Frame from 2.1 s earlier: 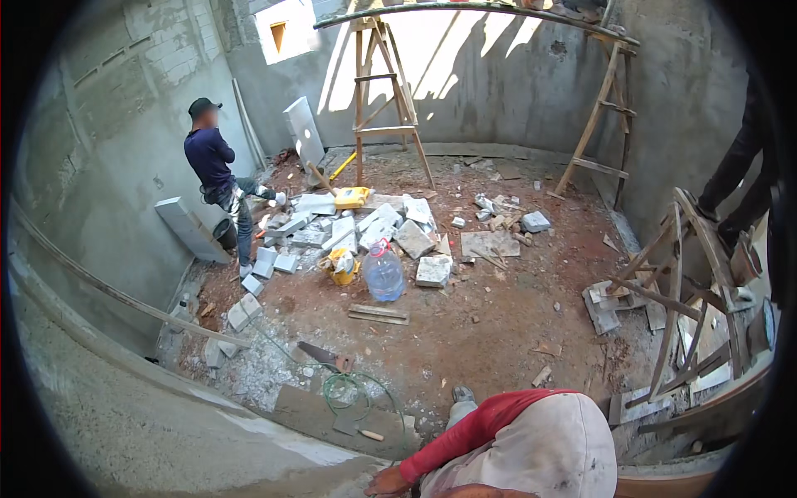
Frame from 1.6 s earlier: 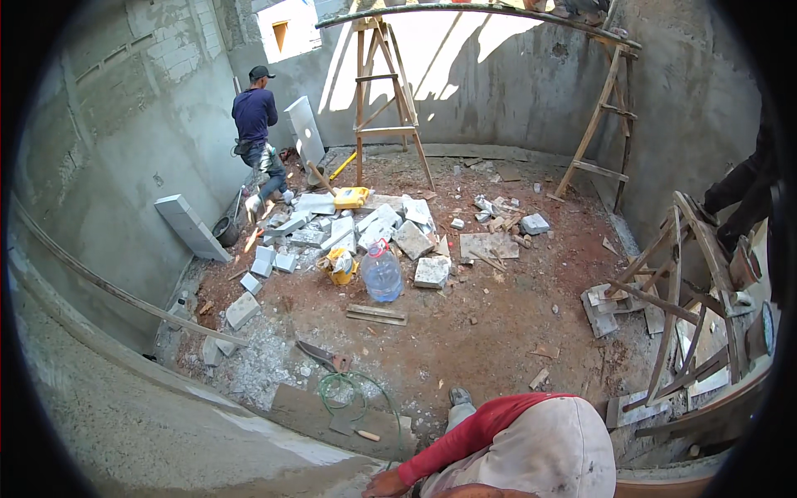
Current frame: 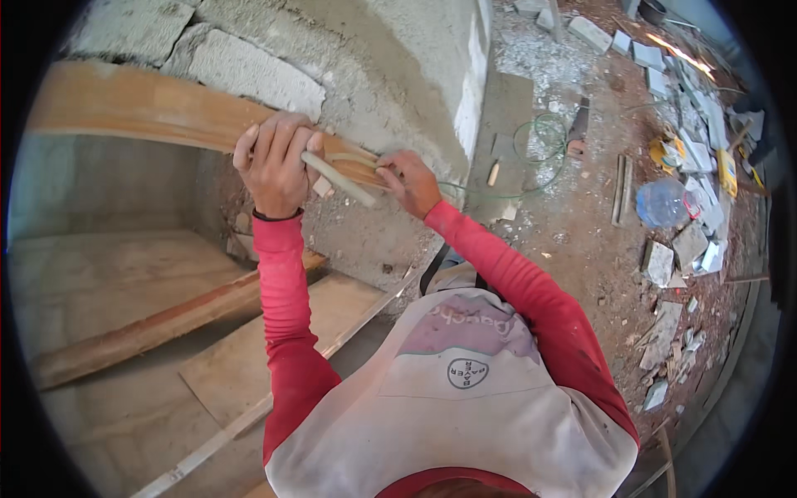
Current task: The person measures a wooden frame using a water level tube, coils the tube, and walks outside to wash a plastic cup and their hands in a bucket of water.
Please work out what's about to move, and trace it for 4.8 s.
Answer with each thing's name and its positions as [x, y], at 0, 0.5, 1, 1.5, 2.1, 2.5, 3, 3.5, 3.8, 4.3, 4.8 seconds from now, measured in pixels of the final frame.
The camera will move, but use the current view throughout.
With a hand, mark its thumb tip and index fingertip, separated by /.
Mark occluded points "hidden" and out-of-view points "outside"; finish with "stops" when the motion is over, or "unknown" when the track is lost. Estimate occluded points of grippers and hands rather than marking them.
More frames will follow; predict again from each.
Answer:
green translucent water level tube: [346, 181] [345, 154] [341, 157] [341, 151] [329, 153] [331, 155] [330, 156] [336, 162] stops
left hand: [312, 123]/[305, 135] [297, 109]/[289, 115] [198, 100]/[203, 117] [191, 67]/[191, 83] [252, 95]/[247, 121] [254, 89]/[253, 115] [257, 86]/[257, 111] [245, 90]/[239, 109] [250, 86]/[243, 101] [269, 82]/[245, 84] [263, 82]/[241, 83]
right hand: [380, 171]/[383, 164] [380, 170]/[381, 162] [371, 172]/[371, 165] [374, 173]/[374, 166] [363, 169]/[365, 161] [361, 167]/[362, 161] [355, 166]/[355, 158] [367, 169]/[365, 160] [365, 169]/[363, 160] [366, 162]/[367, 152] [365, 160]/[367, 151]

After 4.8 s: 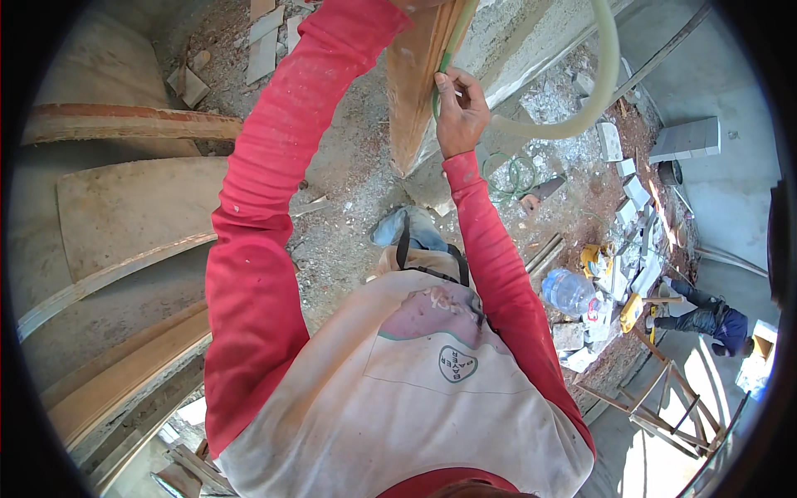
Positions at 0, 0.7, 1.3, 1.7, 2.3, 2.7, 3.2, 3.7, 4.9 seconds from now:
green translucent water level tube: [446, 59] [448, 58] [452, 56] [456, 57] [451, 58] [451, 59] [452, 60] [450, 58] [497, 167]
right hand: [441, 75]/[446, 70] [443, 74]/[450, 68] [431, 75]/[439, 69] [435, 74]/[438, 70] [429, 74]/[437, 69] [430, 74]/[437, 68] [432, 74]/[436, 71] [427, 73]/[433, 69] [416, 70]/[422, 66]

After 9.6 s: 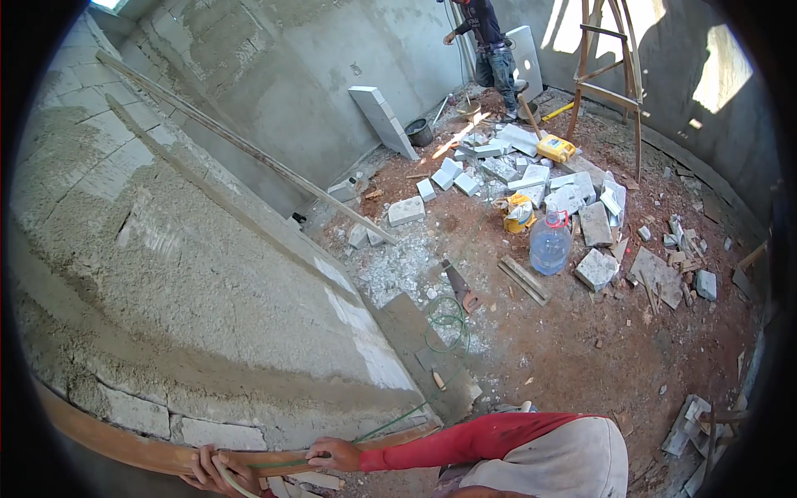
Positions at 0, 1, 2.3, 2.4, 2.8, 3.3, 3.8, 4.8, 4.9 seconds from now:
green translucent water level tube: [367, 435] [365, 437] [393, 281] [382, 275] [373, 306] [426, 430] [458, 450] [457, 497] [452, 494]
left hand: [219, 454]/[216, 451] [220, 452]/[215, 448] [316, 388]/[329, 390] [302, 376]/[320, 372] [315, 362]/[342, 350] [410, 417]/[423, 429] [449, 461]/[457, 453] [442, 497]/[461, 488] [436, 494]/[455, 486]
right hand: [313, 459]/[311, 454] [314, 459]/[313, 453] [379, 103]/[396, 101] [371, 113]/[371, 121] [378, 256]/[378, 263] [437, 456]/[427, 413] [482, 455]/[484, 442] outside/[455, 488] outside/[449, 484]

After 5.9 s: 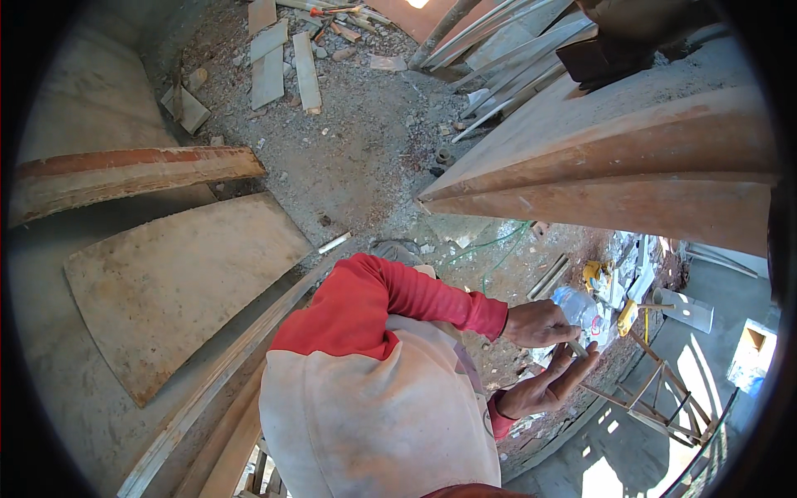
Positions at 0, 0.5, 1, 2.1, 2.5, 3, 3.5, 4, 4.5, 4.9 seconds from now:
green translucent water level tube: [577, 347] [566, 359] [582, 382] [460, 366] [468, 367] [469, 371] [456, 365] [455, 367] [465, 366] [471, 361]
left hand: [577, 331]/[567, 340] [565, 360]/[544, 357] [557, 336]/[536, 332] [462, 362]/[463, 358] [478, 363]/[498, 371] [477, 363]/[496, 382] [467, 363]/[471, 382] [471, 363]/[477, 377] [477, 368]/[480, 379] [471, 370]/[472, 362]
right hand: [573, 357]/[598, 348] [556, 373]/[573, 356] [567, 459]/[581, 459] [492, 381]/[483, 381] [498, 376]/[499, 375] [483, 384]/[472, 372] [475, 377]/[461, 360] [472, 377]/[468, 367] [458, 368]/[454, 365] [467, 370]/[460, 359]

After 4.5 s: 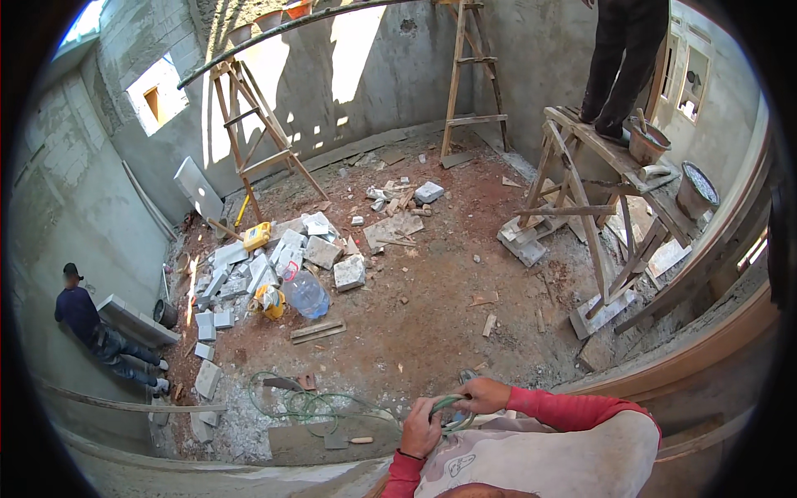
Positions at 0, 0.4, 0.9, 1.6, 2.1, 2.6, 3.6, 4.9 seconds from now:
green translucent water level tube: [448, 408] [442, 414] [438, 411] [439, 415] [422, 409] [427, 403] [421, 414] [409, 412]
left hand: [439, 407]/[441, 394] [445, 411]/[440, 410] [445, 401]/[435, 407] [443, 399]/[435, 401] [413, 396]/[408, 405] [423, 398]/[418, 404] [387, 408]/[391, 415] [378, 404]/[380, 410]
right hand: [455, 405]/[457, 401] [448, 408]/[450, 414] [443, 418]/[442, 420] [445, 417]/[447, 417] [447, 401]/[446, 411] [427, 403]/[427, 412] [425, 414]/[431, 416] [412, 412]/[415, 418]

